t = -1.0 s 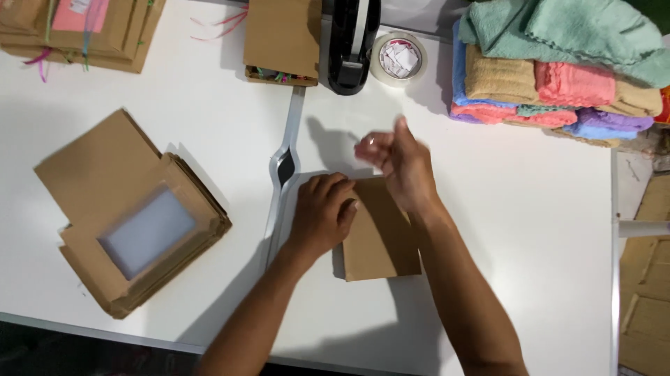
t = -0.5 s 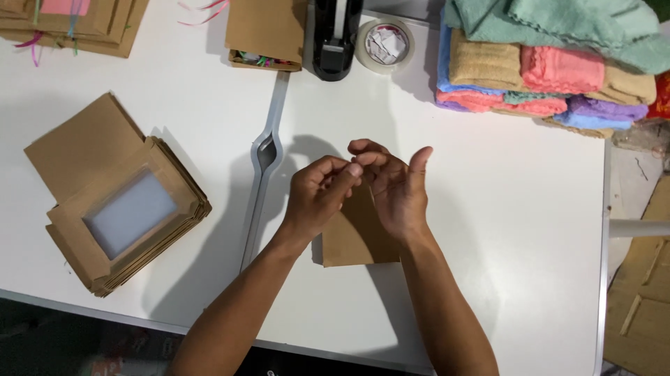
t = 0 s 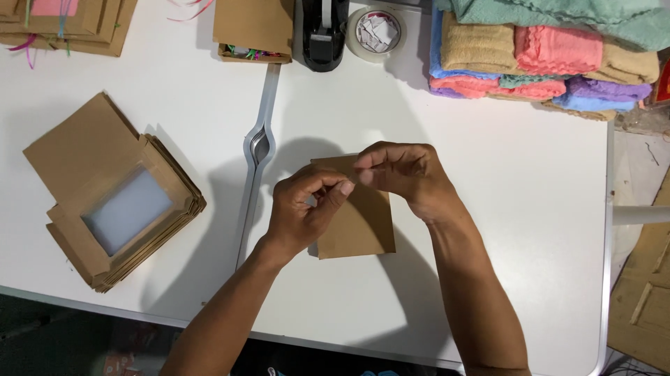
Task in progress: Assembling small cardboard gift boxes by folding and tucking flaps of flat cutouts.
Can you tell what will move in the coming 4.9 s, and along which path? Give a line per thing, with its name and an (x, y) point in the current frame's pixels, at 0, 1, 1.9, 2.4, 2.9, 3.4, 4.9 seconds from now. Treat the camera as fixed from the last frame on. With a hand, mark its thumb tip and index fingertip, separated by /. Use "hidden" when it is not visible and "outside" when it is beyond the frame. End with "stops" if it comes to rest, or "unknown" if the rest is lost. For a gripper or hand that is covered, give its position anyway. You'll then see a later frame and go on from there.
left hand: (349, 181)/(351, 184) (333, 163)/(334, 158) stops
right hand: (364, 180)/(361, 175) (350, 158)/(350, 151) (350, 160)/(348, 151) (348, 164)/(344, 152) (352, 161)/(347, 134) (364, 153)/(358, 135) (349, 165)/(340, 161)

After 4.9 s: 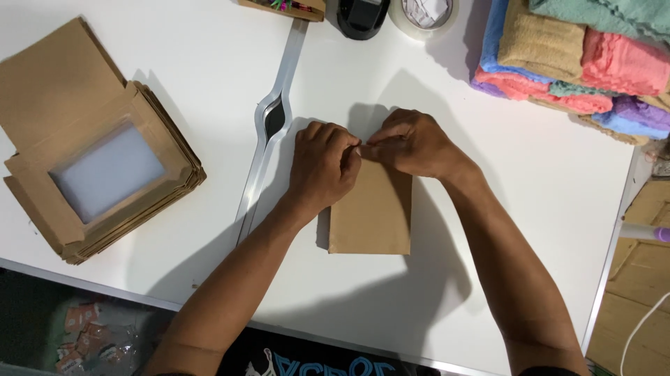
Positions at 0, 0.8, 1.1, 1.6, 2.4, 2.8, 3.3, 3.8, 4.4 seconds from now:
folded cardboard window box: (370, 200) (372, 192) (372, 193) (371, 192) (373, 192) (375, 189) (374, 189) (373, 191) (374, 184)
left hand: (355, 151)/(355, 144) (339, 168)/(326, 137) (335, 146)/(331, 131) (333, 147)/(329, 141) (325, 147)/(322, 139) (361, 136)/(356, 125) (368, 136)/(360, 132) (367, 136)/(362, 135) (364, 128)/(361, 129)
right hand: (376, 155)/(366, 149) outside (362, 81)/(362, 75) (355, 138)/(351, 138) (363, 106)/(363, 102) outside (399, 90)/(403, 98) (395, 136)/(388, 125) (400, 216)/(410, 189)

